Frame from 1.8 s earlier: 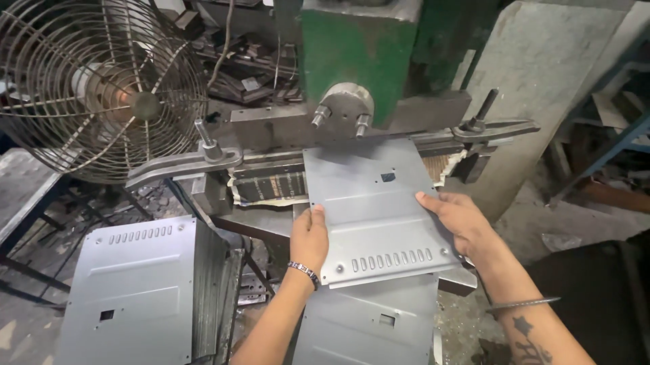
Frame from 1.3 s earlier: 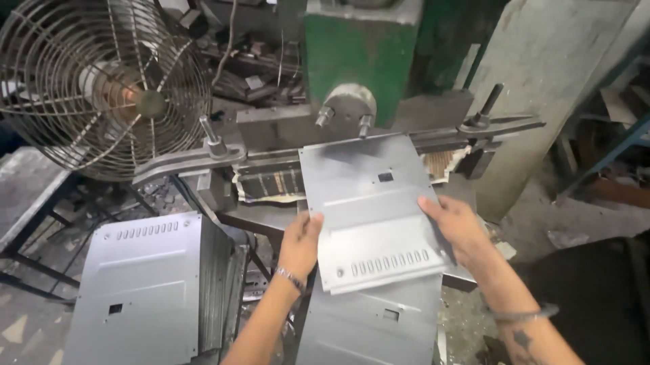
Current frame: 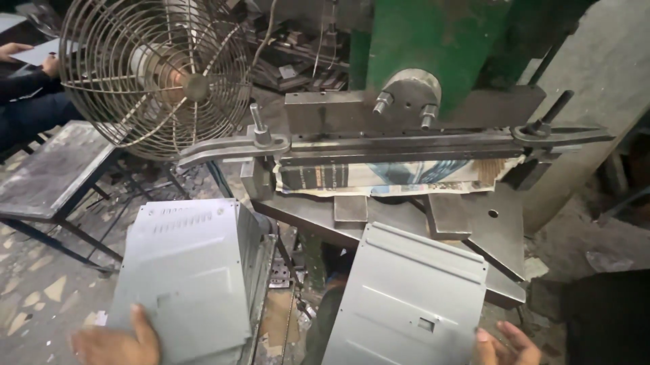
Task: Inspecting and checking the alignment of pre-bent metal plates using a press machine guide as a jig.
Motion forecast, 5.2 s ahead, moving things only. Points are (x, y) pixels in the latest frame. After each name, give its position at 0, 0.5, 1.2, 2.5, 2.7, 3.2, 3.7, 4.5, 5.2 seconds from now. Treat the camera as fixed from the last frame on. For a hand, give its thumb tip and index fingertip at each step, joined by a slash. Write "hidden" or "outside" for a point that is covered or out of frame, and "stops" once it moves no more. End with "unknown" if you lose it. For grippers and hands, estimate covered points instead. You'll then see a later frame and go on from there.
grey vented metal plate: (183, 284) (143, 314) (155, 295) (409, 226) (429, 210) (427, 210) (423, 214) (411, 261) (422, 206)
left hand: (139, 296)/(109, 311) (38, 345)/outside (119, 340)/(101, 362) (350, 229)/(357, 222) (368, 208)/(369, 209) (369, 208)/(376, 208) (365, 213)/(369, 212) (340, 219)/(279, 198) (364, 189)/(366, 189)
right hand: (485, 333)/(510, 334) (421, 309)/(440, 288) (436, 324)/(451, 310) (462, 216)/(452, 218) (467, 189)/(463, 195) (465, 189)/(462, 196) (461, 190)/(459, 195) (448, 235)/(438, 240) (464, 187)/(454, 193)

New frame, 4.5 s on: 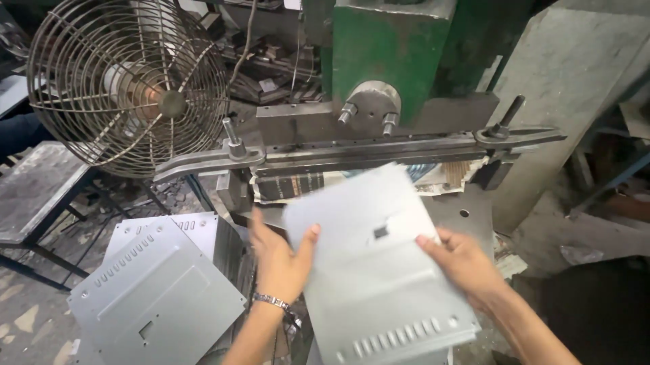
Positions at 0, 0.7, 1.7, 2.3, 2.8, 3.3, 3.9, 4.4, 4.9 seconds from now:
grey vented metal plate: (378, 266) (392, 213) (383, 228) (389, 314) stops
grey vented metal plate: (156, 306) (156, 306) (156, 306) (156, 306) (161, 307) (113, 298) (226, 318) (333, 275) (397, 216)
left hand: (314, 229)/(254, 211) (339, 199)/(342, 199) (331, 223)/(332, 216) (334, 313)/(319, 296) (173, 320)/(125, 312) (54, 299)/outside (251, 319)/(216, 298) (289, 274)/(280, 261) (346, 201)/(353, 201)
right hand: (419, 240)/(412, 246) (435, 193)/(427, 199) (433, 221)/(430, 229) (436, 341)/(469, 337) (452, 323)/(483, 314) (416, 297)/(442, 278) (276, 316)/(298, 286) (390, 265)/(382, 260) (446, 202)/(443, 207)

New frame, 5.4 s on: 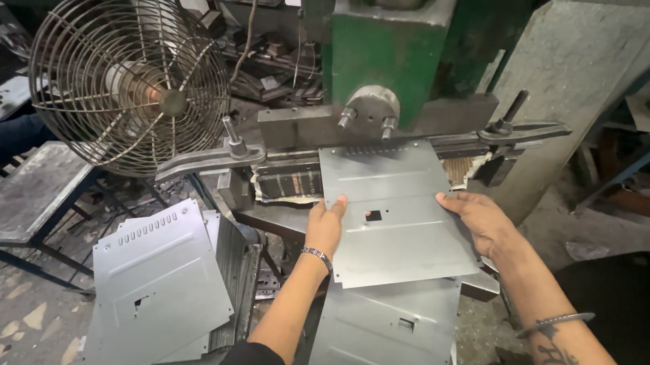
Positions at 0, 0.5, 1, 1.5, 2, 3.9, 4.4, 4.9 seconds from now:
grey vented metal plate: (392, 212) (392, 243) (375, 308) (390, 208) (392, 208) (387, 308) (384, 314) (384, 314)
grey vented metal plate: (159, 285) (159, 285) (159, 285) (159, 285) (159, 285) (159, 285) (162, 279) (235, 258)
left hand: (343, 197)/(351, 196) (360, 299)/(358, 269) (316, 231)/(287, 191) (342, 210)/(344, 212) (344, 211)/(344, 214) (326, 310)/(317, 297) (177, 273)/(130, 275) unknown
right hand: (439, 196)/(436, 202) (405, 221)/(421, 186) (400, 276)/(405, 258) (439, 193)/(436, 198) (441, 193)/(438, 199) (420, 347)/(449, 339) (479, 324)/(505, 325) (442, 306)/(455, 291)

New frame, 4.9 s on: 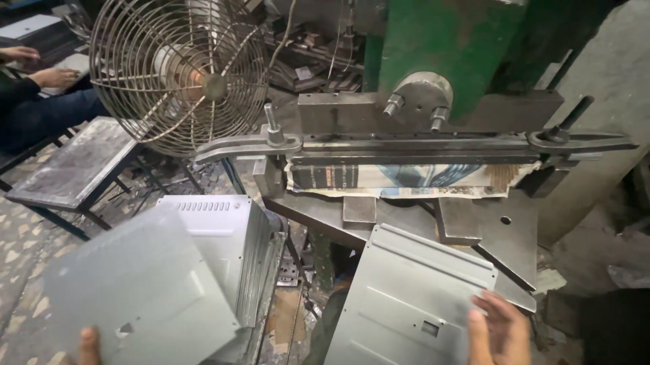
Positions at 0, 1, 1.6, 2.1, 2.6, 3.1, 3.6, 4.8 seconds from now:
grey vented metal plate: (263, 245) (433, 214) (431, 215) (439, 263) (434, 295) (426, 208) (430, 209) (409, 308)
right hand: (474, 313)/(490, 299) (476, 198)/(472, 207) (473, 200)/(471, 207) (431, 257)/(430, 201) (459, 266)/(446, 265) (476, 193)/(467, 200) (479, 190)/(470, 201) (459, 345)/(499, 340)

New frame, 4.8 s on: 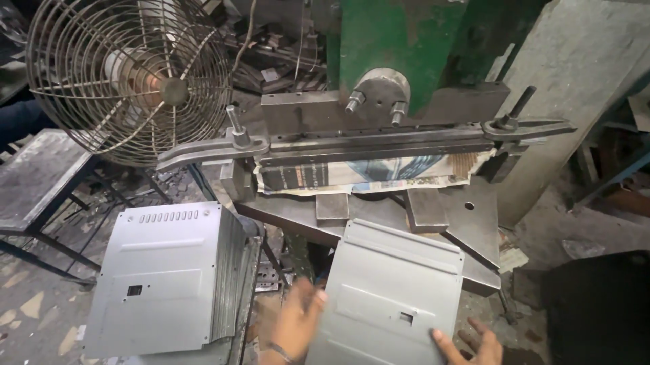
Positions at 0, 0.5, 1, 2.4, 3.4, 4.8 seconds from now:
grey vented metal plate: (388, 302) (412, 321) stops
grey vented metal plate: (157, 276) (174, 296) (185, 309) (417, 238) (401, 206) (407, 202)
right hand: (437, 333)/(474, 324) (456, 317)/(486, 310) (409, 297)/(412, 283) (423, 210)/(439, 171) (453, 193)/(440, 199) (454, 193)/(439, 198)

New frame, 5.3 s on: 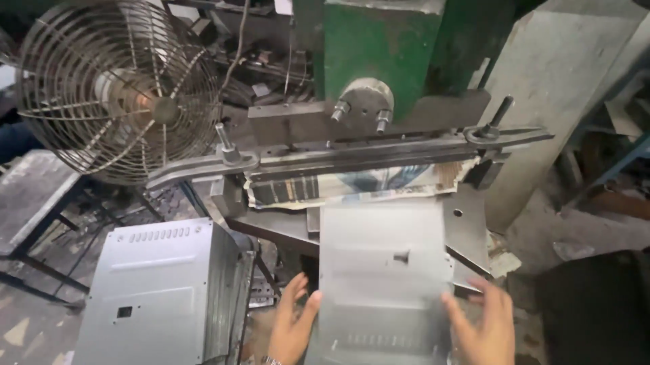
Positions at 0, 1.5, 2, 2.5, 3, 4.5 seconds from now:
grey vented metal plate: (383, 284) (381, 323) stops
grey vented metal plate: (148, 294) hidden (347, 237) (386, 215) stops
right hand: (445, 298)/(466, 284) (437, 326)/(466, 302) (408, 234)/(391, 239) (430, 210)/(427, 216) (431, 212)/(428, 218) (417, 188)/(421, 193)

